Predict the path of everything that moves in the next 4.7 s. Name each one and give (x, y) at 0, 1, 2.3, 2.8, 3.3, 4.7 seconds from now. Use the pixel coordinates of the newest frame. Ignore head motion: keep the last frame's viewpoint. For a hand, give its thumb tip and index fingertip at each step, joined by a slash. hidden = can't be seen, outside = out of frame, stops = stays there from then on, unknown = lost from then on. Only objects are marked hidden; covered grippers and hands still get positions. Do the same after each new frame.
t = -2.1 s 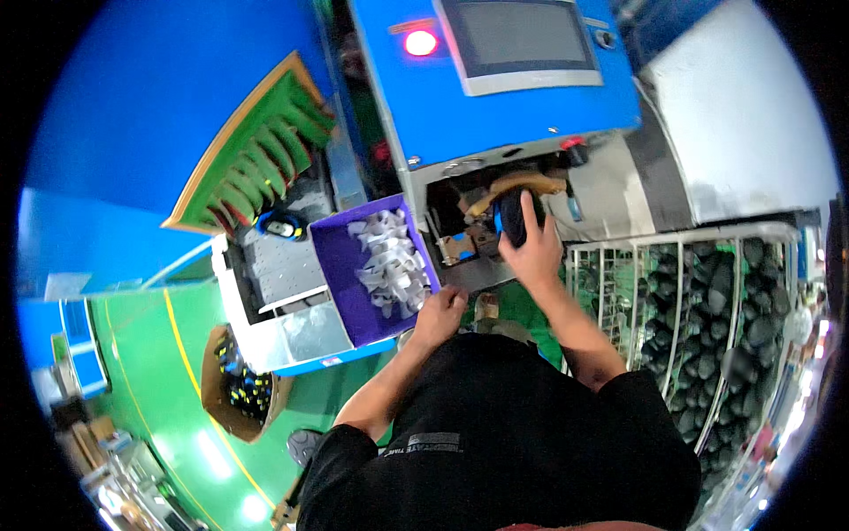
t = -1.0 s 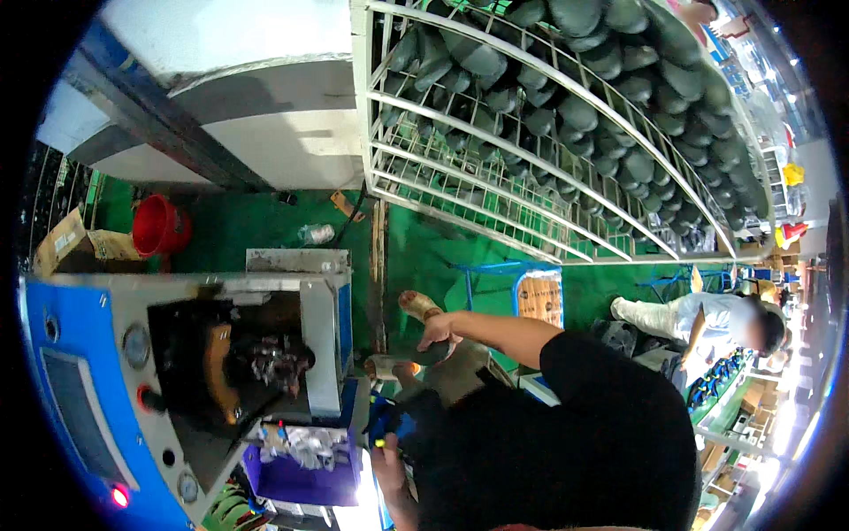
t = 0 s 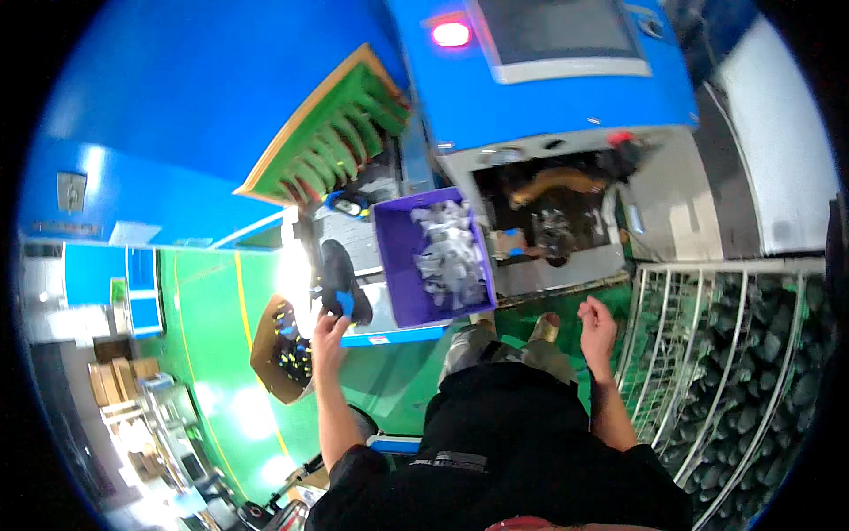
black and blue shoe: (341, 283) (327, 302) stops
black and blue shoe: (348, 204) (342, 214) (591, 318) (570, 228) (572, 214) (541, 361)
small white paper strip: hidden hidden (544, 302) (497, 291) hidden hidden
left hand: (346, 322)/(344, 326) (353, 244)/(331, 228) (553, 309)/(539, 299) (495, 299)/(486, 298) (448, 277)/(438, 278) (512, 356)/(500, 354)
right hand: (587, 308)/(587, 301) (502, 163)/(513, 125) (597, 319)/(602, 274) (569, 240)/(577, 187) (567, 228)/(580, 186) (571, 358)/(566, 358)

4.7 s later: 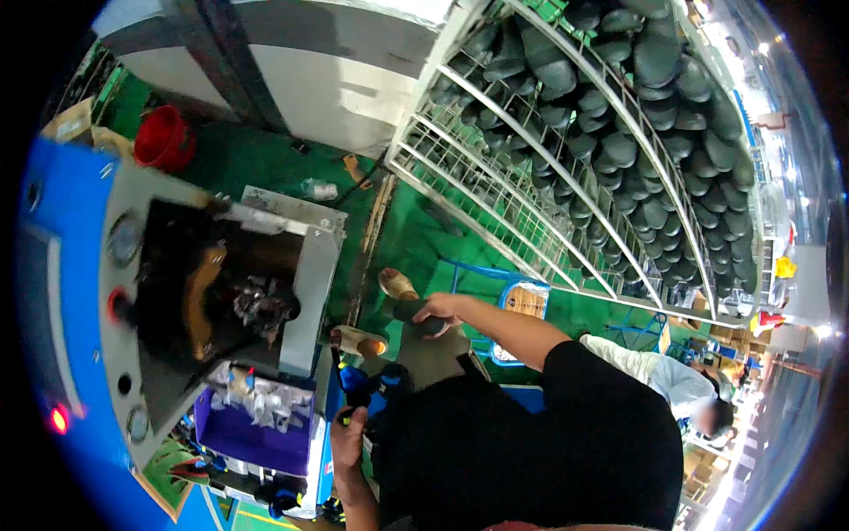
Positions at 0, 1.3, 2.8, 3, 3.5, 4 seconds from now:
black and blue shoe: (377, 392) (346, 450) hidden hidden hidden hidden
black and blue shoe: (185, 395) (185, 395) (185, 395) (185, 395) (203, 405) (236, 479)
left hand: (362, 409)/(360, 410) (322, 488)/(321, 477) (398, 516)/(401, 513) (256, 455)/(255, 448) (196, 406)/(199, 401) (254, 481)/(240, 469)
right hand: (414, 319)/(415, 319) (436, 303)/(428, 301) (168, 427)/(144, 428) (131, 409)/(102, 396) (162, 411)/(120, 405) (250, 477)/(193, 448)

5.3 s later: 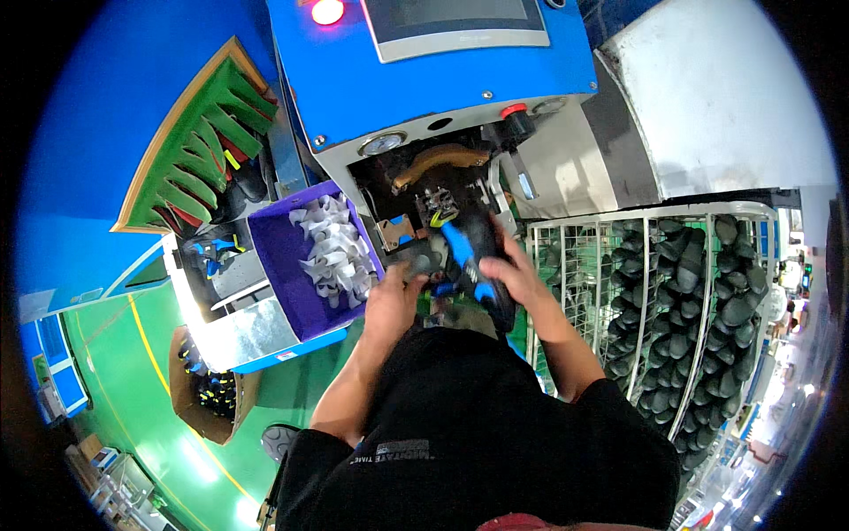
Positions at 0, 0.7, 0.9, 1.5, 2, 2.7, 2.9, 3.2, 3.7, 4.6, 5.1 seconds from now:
black and blue shoe: (476, 265) (441, 191) (445, 189) (460, 329) (435, 330) (444, 335) (367, 342) (230, 314) (229, 333) stops
black and blue shoe: (216, 250) (216, 250) (216, 250) (216, 250) (216, 250) (216, 250) (216, 250) (216, 250) (214, 253) (331, 344) (494, 308)
dark green shoe last: hidden hidden hidden (467, 231) (460, 302) hidden hidden hidden hidden hidden hidden
left hand: (421, 280)/(406, 268) (342, 267)/(327, 262) (351, 267)/(347, 265) (450, 300)/(456, 313) (409, 324)/(392, 317) (427, 335)/(406, 321) (311, 338)/(312, 327) (244, 348)/(237, 341) (227, 238)/(229, 272) (298, 331)/(346, 330) (464, 356)/(447, 365)
right hand: (483, 265)/(487, 218) (447, 206)/(470, 157) (449, 207)/(475, 157) (484, 300)/(505, 269) (471, 316)/(466, 299) (516, 324)/(522, 321) (505, 318)/(508, 311) (497, 258)/(497, 244) (372, 159)/(406, 107) (379, 366)/(337, 282) (503, 274)/(479, 272)

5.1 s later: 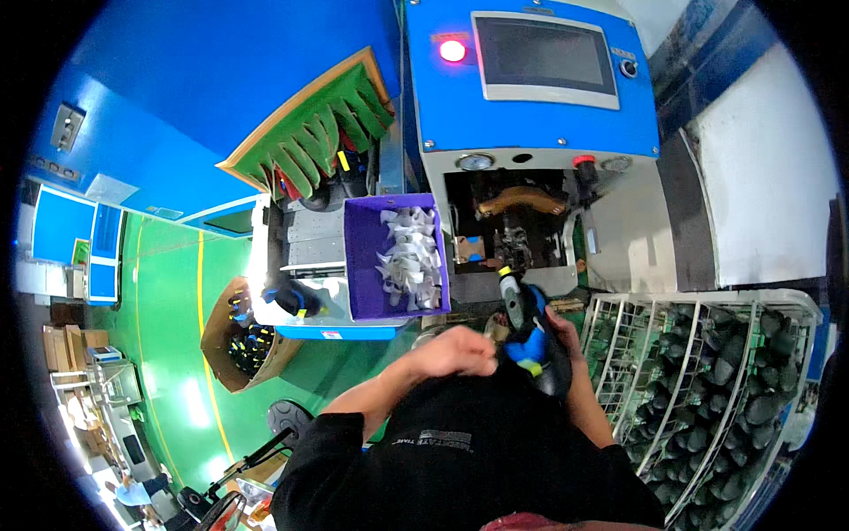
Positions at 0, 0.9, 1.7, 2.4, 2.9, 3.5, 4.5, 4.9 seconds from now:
black and blue shoe: (292, 299) (292, 299) (292, 299) (292, 299) (292, 299) hidden (284, 305) (312, 497)
black and blue shoe: (533, 335) (542, 262) (526, 218) (470, 328) (486, 357) (515, 375) (290, 297) (316, 483)
dark green shoe last: hidden hidden hidden (529, 258) (521, 360) hidden hidden hidden
left hand: (493, 368)/(476, 372) (461, 299)/(450, 302) (439, 281)/(437, 283) (488, 329)/(485, 342) (444, 339)/(437, 333) (470, 362)/(462, 358) (316, 312)/(306, 313) (343, 489)/(337, 492)
right hand: (551, 309)/(531, 305) (540, 261)/(571, 223) (527, 243)/(547, 206) (530, 287)/(530, 274) (525, 364)/(519, 358) (563, 381)/(564, 377) (545, 335)/(544, 335) (505, 299)/(503, 286)

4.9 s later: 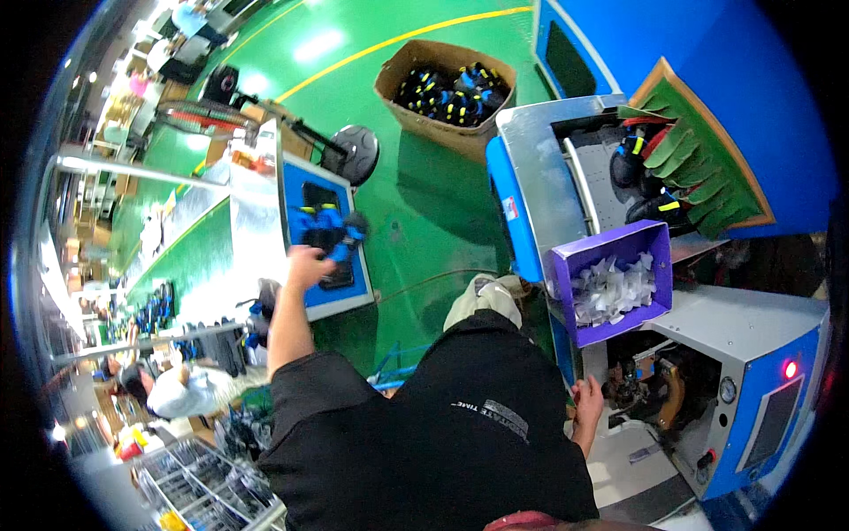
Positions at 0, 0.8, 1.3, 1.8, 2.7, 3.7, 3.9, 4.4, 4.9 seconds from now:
black and blue shoe: (627, 161) (627, 161) (615, 165) (667, 300) (583, 443) (668, 410) (672, 417) (583, 411) (569, 374)
dark green shoe last: hidden hidden hidden hidden hidden hidden hidden (635, 420) (582, 449)
left hand: (330, 263)/(319, 254) (600, 183)/(598, 162) (616, 163)/(610, 155) (598, 321)/(628, 295) (601, 406)/(590, 396) (606, 290)/(599, 277) (617, 315)/(603, 311) (601, 381)/(576, 390) (605, 348)/(581, 348)
right hand: (581, 384)/(588, 375) (729, 387)/(748, 391) (716, 388)/(740, 404) (653, 338)/(691, 333) (576, 448)/(596, 430) (643, 395)/(673, 403) (647, 392)/(678, 408) (571, 416)/(597, 426) (548, 436)/(570, 446)

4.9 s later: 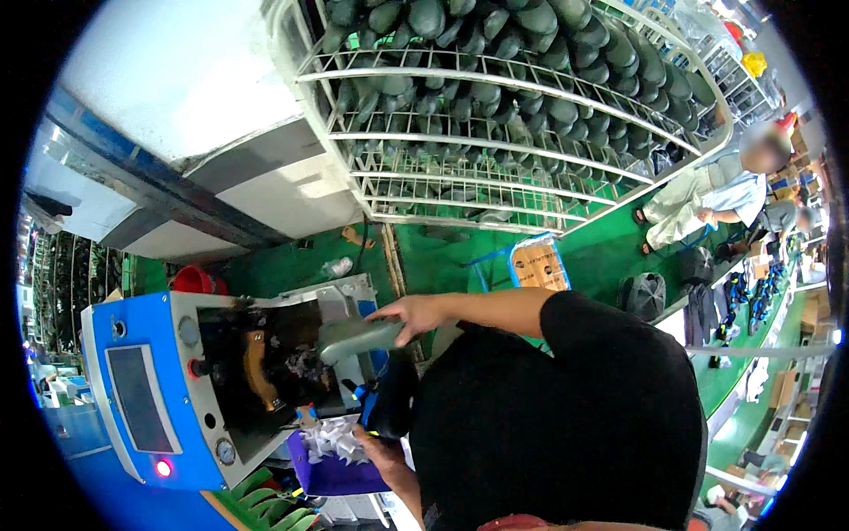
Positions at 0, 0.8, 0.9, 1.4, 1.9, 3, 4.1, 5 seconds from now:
black and blue shoe: (386, 400) (421, 359) (414, 375) (589, 467) (639, 409) hidden hidden hidden
black and blue shoe: (309, 488) (309, 488) (309, 488) (309, 488) (309, 488) (309, 488) (331, 513) (310, 437)
left hand: (354, 424)/(374, 406) (413, 384)/(422, 378) (418, 388)/(426, 383) (586, 450)/(591, 443) (624, 397)/(630, 392) (497, 467)/(493, 473) (337, 513)/(343, 510) (338, 438)/(352, 438)
right hand: (401, 345)/(368, 315) (483, 133)/(481, 115) (464, 152)/(458, 136) (394, 294)/(399, 291) (436, 367)/(428, 366) (360, 401)/(350, 400) (235, 446)/(202, 438) (317, 421)/(284, 400)

